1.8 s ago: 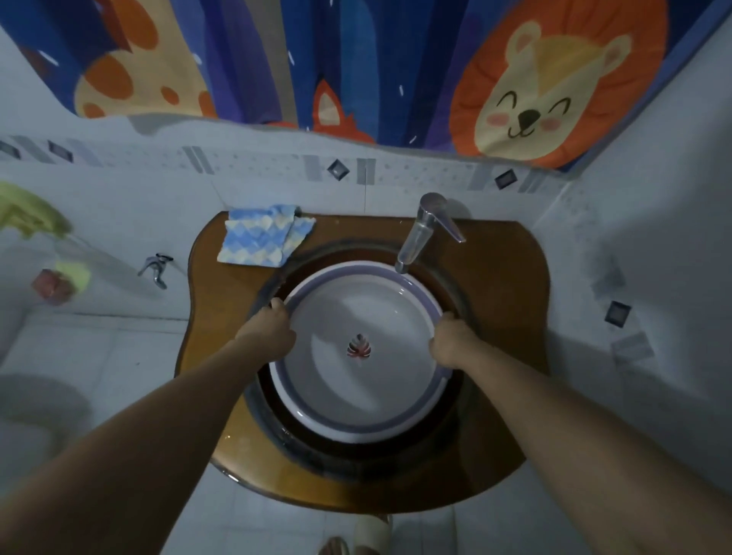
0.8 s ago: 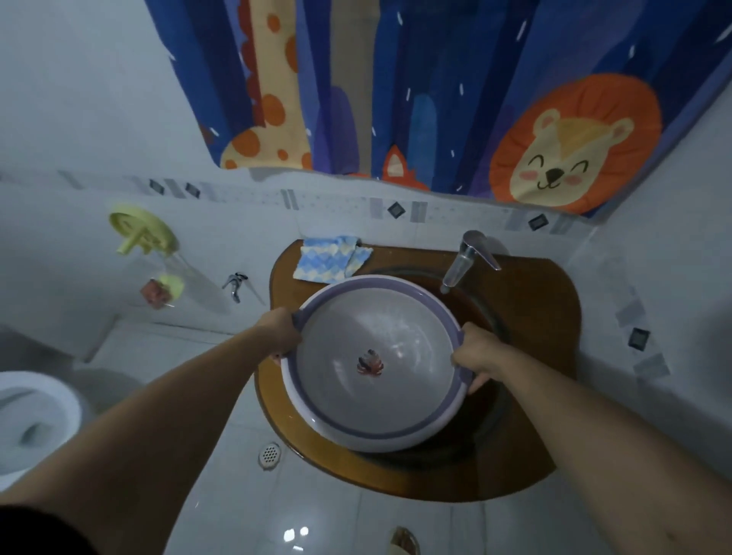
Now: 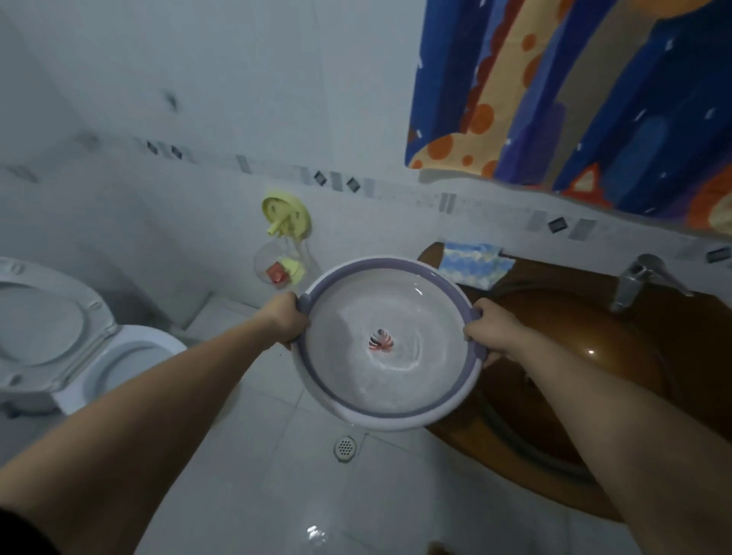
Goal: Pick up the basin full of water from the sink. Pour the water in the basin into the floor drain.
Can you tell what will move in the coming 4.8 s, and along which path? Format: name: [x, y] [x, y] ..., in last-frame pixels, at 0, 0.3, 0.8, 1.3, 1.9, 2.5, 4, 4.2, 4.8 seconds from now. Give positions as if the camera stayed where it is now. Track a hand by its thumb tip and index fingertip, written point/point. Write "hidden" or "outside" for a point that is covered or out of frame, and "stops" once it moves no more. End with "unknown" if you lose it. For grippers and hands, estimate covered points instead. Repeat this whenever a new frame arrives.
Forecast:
white plastic basin with purple rim: [387, 342] [330, 338] [304, 365] [317, 400] [332, 414] [339, 412] stops
left hand: [306, 319]/[299, 314] [255, 324]/[250, 317] [246, 352]/[241, 347] [272, 395]/[266, 390] [295, 408]/[290, 405] [301, 413]/[300, 408] stops
right hand: [468, 334]/[468, 322] [405, 324]/[404, 315] [364, 356]/[368, 343] [361, 388]/[361, 377] [368, 399]/[366, 395] [376, 397]/[373, 391] [374, 394]/[372, 383] stops

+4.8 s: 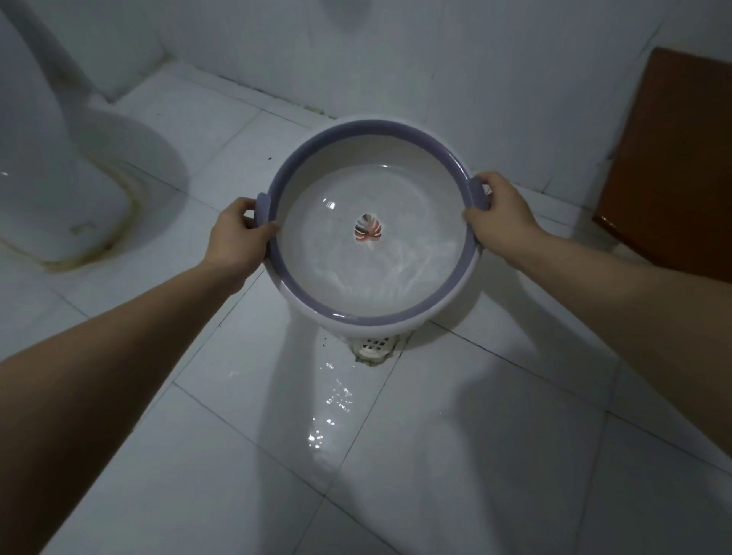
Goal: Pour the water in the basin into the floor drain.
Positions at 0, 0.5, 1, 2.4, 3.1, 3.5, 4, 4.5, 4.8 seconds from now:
left hand: [275, 219]/[264, 203] [276, 221]/[264, 204] [277, 221]/[265, 206] [278, 224]/[267, 209] [278, 230]/[267, 216] [276, 230]/[265, 216] [277, 229]/[264, 214] [280, 231]/[267, 217] [280, 232]/[269, 219]
right hand: [471, 209]/[471, 180] [471, 210]/[470, 182] [472, 215]/[473, 187] [474, 219]/[476, 193] [470, 222]/[473, 196] [467, 225]/[471, 196] [467, 227]/[471, 197] stops

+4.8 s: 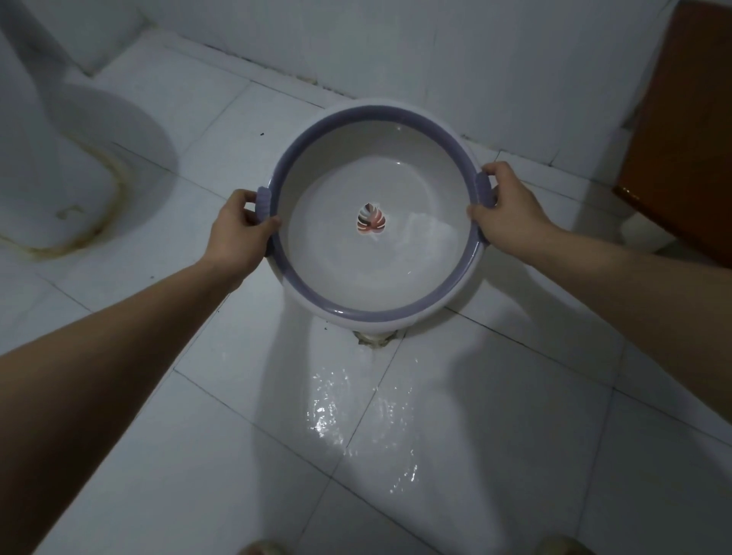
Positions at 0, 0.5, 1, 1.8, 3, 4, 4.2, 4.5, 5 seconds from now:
left hand: [277, 213]/[264, 198] [279, 217]/[265, 203] [281, 221]/[267, 208] [279, 222]/[265, 210] [276, 217]/[262, 204] [277, 223]/[263, 211] [280, 225]/[266, 212] stops

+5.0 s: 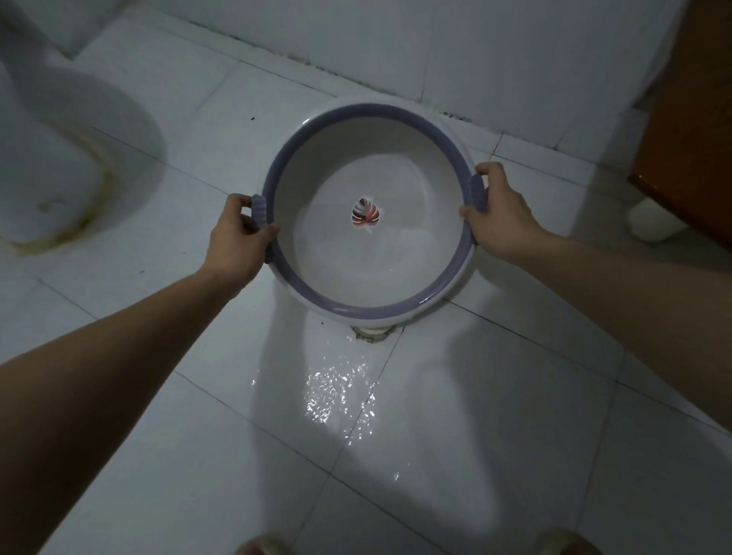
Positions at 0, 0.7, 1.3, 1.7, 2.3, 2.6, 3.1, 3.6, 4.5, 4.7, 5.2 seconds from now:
left hand: [273, 219]/[258, 204] [270, 214]/[256, 200] [266, 214]/[251, 197] [264, 212]/[250, 197] [266, 215]/[250, 198] [263, 216]/[247, 199] [263, 222]/[247, 206] [263, 224]/[248, 207] [270, 236]/[251, 219] stops

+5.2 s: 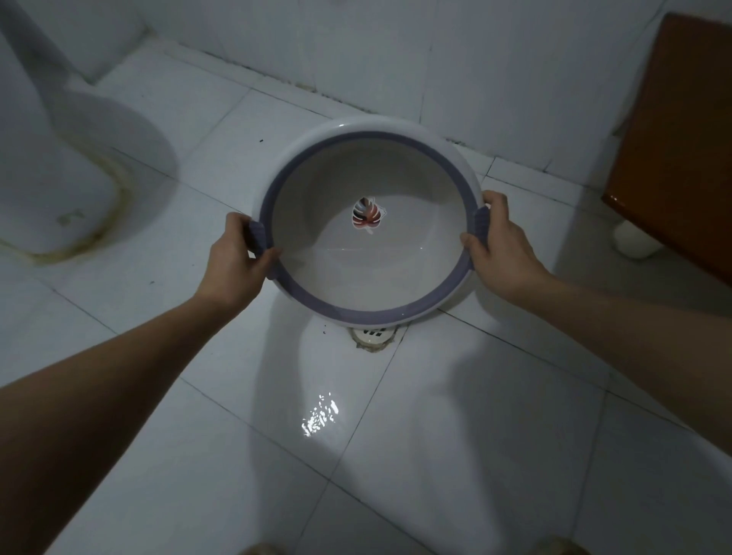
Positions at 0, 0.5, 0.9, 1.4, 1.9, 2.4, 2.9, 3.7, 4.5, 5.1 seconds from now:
white plastic basin with purple rim: [366, 221] [368, 218] [371, 218] [368, 219] [368, 218] [368, 225] [367, 230] [371, 238] [368, 239] [364, 227]
left hand: [277, 247]/[260, 230] [278, 245]/[258, 228] [279, 247]/[262, 227] [277, 255]/[256, 235] [277, 256]/[257, 237] [275, 263]/[254, 245] [274, 268]/[250, 252] [278, 276]/[255, 255] [278, 293]/[264, 252] [274, 288]/[260, 247]
right hand: [466, 232]/[477, 199] [468, 229]/[479, 197] [471, 231]/[483, 199] [467, 232]/[480, 199] [469, 234]/[481, 200] [468, 244]/[482, 214] [467, 246]/[481, 220] [474, 256]/[488, 234] [476, 255]/[489, 224] [474, 245]/[487, 215]

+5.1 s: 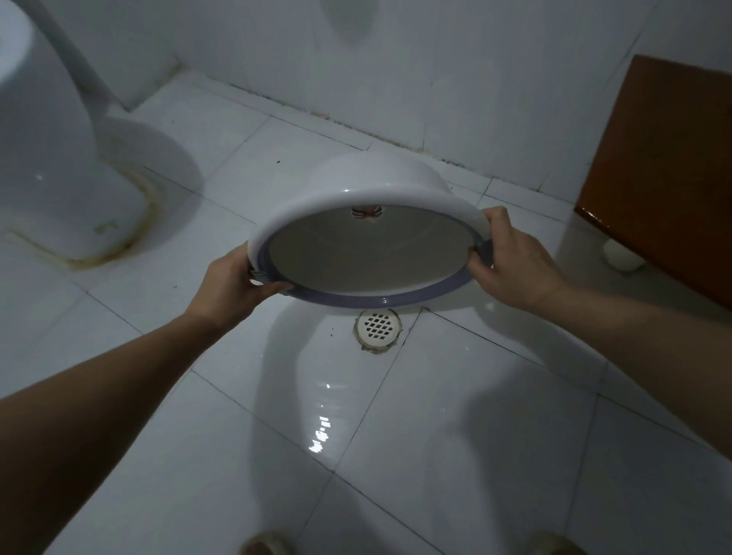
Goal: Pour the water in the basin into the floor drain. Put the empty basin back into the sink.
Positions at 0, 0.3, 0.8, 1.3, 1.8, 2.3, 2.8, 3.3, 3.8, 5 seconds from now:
white plastic basin with purple rim: [369, 235] [368, 246] [365, 253] [349, 250] [303, 188] hidden hidden hidden hidden hidden
left hand: [289, 288]/[277, 252] [289, 285]/[279, 255] [277, 256]/[268, 240] [267, 247]/[262, 236] [177, 172]/[165, 168] unknown
right hand: [467, 251]/[477, 224] [462, 257]/[471, 237] [452, 236]/[459, 217] [432, 208]/[431, 218] [436, 133]/[432, 144] unknown

